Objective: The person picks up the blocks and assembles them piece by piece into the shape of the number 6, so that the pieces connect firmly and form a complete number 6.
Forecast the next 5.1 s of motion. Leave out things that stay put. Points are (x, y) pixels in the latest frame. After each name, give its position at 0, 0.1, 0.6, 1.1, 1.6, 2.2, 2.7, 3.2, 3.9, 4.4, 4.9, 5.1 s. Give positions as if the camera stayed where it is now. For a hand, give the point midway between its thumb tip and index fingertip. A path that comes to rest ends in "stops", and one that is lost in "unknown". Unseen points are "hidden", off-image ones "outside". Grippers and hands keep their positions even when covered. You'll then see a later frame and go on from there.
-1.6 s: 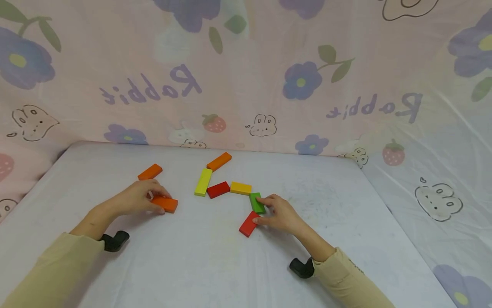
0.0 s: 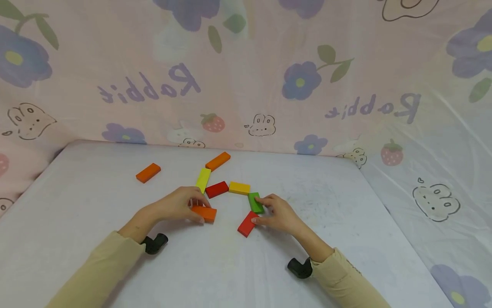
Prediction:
orange block: (204, 214) (204, 214) (216, 219) (220, 224) (223, 226) stops
left hand: (208, 217) (209, 217) (219, 223) (224, 228) (228, 231) (230, 232) (227, 227) (208, 210) (178, 187) (165, 175) (160, 171) (159, 169)

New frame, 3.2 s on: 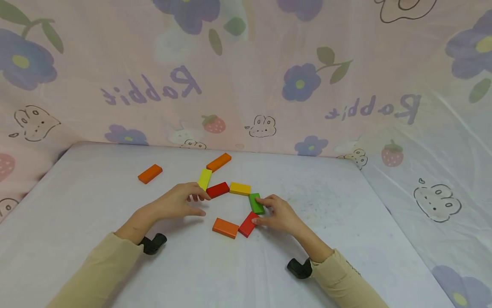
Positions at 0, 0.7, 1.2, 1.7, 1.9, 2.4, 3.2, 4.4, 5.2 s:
orange block: (150, 174) (150, 174) (150, 174) (152, 173) (152, 171) (153, 171) (153, 177) (173, 192) (189, 203)
left hand: (208, 210) (179, 187) (166, 175) (162, 171) (161, 170) (157, 169) (157, 176) (178, 192) (194, 204)

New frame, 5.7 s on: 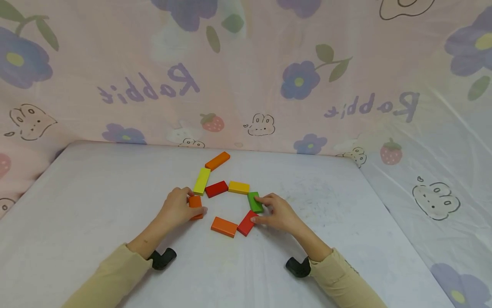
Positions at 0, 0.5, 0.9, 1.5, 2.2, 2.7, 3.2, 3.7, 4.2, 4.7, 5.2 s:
left hand: (200, 206) (200, 206) (201, 205) (199, 195) stops
right hand: (255, 210) (255, 210) (256, 210) (246, 210) (225, 229) (222, 222) (245, 224) (244, 229) (240, 229) (239, 222) (254, 204)

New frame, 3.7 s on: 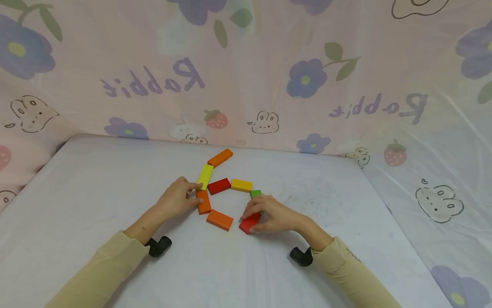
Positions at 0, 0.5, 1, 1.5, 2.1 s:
right hand: (247, 228) (243, 227) (242, 220) (257, 203) (262, 202)

